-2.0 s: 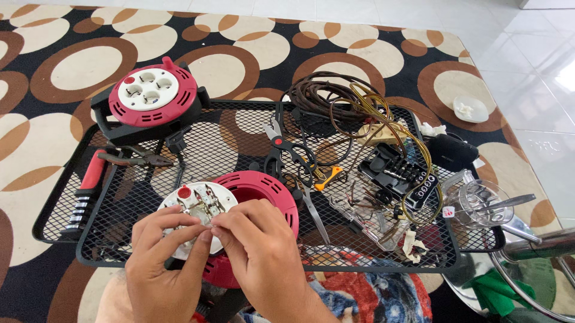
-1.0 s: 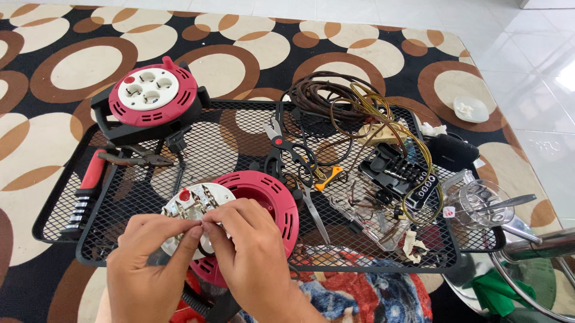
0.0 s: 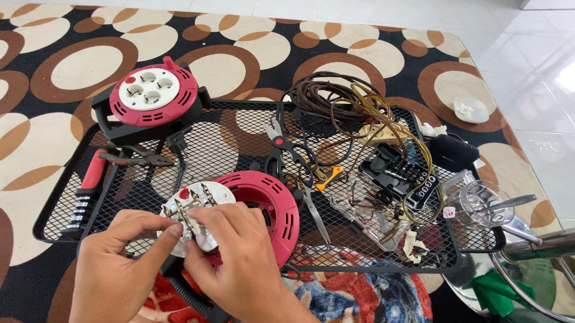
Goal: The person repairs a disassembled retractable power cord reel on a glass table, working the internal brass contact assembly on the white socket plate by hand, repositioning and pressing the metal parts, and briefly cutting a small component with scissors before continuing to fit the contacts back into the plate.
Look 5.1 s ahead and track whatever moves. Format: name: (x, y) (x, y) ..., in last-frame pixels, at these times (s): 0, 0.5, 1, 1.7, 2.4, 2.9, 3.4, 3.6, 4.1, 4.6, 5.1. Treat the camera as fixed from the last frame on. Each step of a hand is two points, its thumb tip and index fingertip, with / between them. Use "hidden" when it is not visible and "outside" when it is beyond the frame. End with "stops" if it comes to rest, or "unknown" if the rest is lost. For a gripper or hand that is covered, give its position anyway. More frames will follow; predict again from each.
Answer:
white socket plate with brass contacts: (198, 220) (198, 220) (201, 221) (202, 216) (206, 216) (206, 217) (209, 217) (216, 214) (256, 186) (265, 189) (262, 190)
open red cord reel housing: (243, 229) (243, 229) (243, 229) (235, 230) (235, 230) (238, 230) (243, 230) (250, 227) (284, 206) (294, 208) (294, 211)
left hand: (176, 235)/(172, 225) (175, 234)/(172, 224) (200, 230)/(196, 223) (195, 223)/(195, 218) (198, 221)/(197, 214) (191, 217)/(190, 213) (196, 217)/(193, 212) (205, 213)/(200, 210) (252, 185)/(247, 184) (260, 190)/(256, 187) (255, 190)/(251, 185)
right hand: (190, 246)/(195, 216) (187, 237)/(191, 221) (200, 239)/(211, 210) (232, 199)/(241, 170) (239, 199)/(244, 182) (245, 192)/(244, 175) (261, 201)/(276, 174) (272, 199)/(280, 174) (311, 184)/(322, 162) (316, 180)/(327, 154) (269, 194)/(264, 179)

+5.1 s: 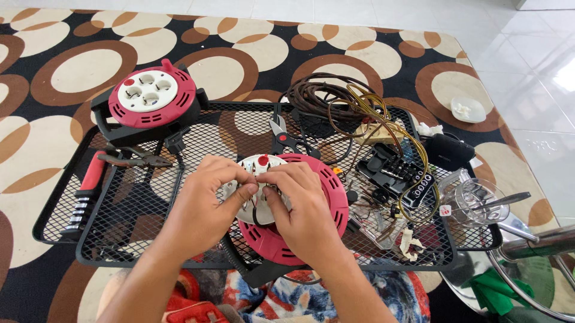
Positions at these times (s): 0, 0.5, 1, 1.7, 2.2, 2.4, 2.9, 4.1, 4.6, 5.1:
left hand: (254, 189)/(250, 185) (255, 190)/(249, 187) (251, 190)/(245, 188) (243, 188)/(244, 184) (237, 200)/(242, 187) (233, 204)/(246, 192) (231, 203)/(246, 190) (245, 195)/(250, 188) (238, 200)/(257, 191) (236, 201)/(260, 186)
right hand: (267, 194)/(263, 179) (269, 196)/(264, 184) (263, 199)/(261, 183) (247, 205)/(255, 202) (248, 204)/(254, 201) (246, 203)/(254, 200) (246, 203)/(254, 200) (249, 199)/(257, 189) (249, 196)/(257, 191) (254, 196)/(257, 187)

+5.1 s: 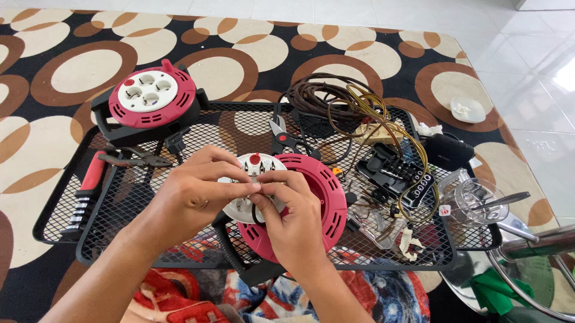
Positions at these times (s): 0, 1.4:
left hand: (235, 201)/(259, 186) (254, 201)/(250, 193)
right hand: (253, 196)/(257, 188) (267, 196)/(266, 180)

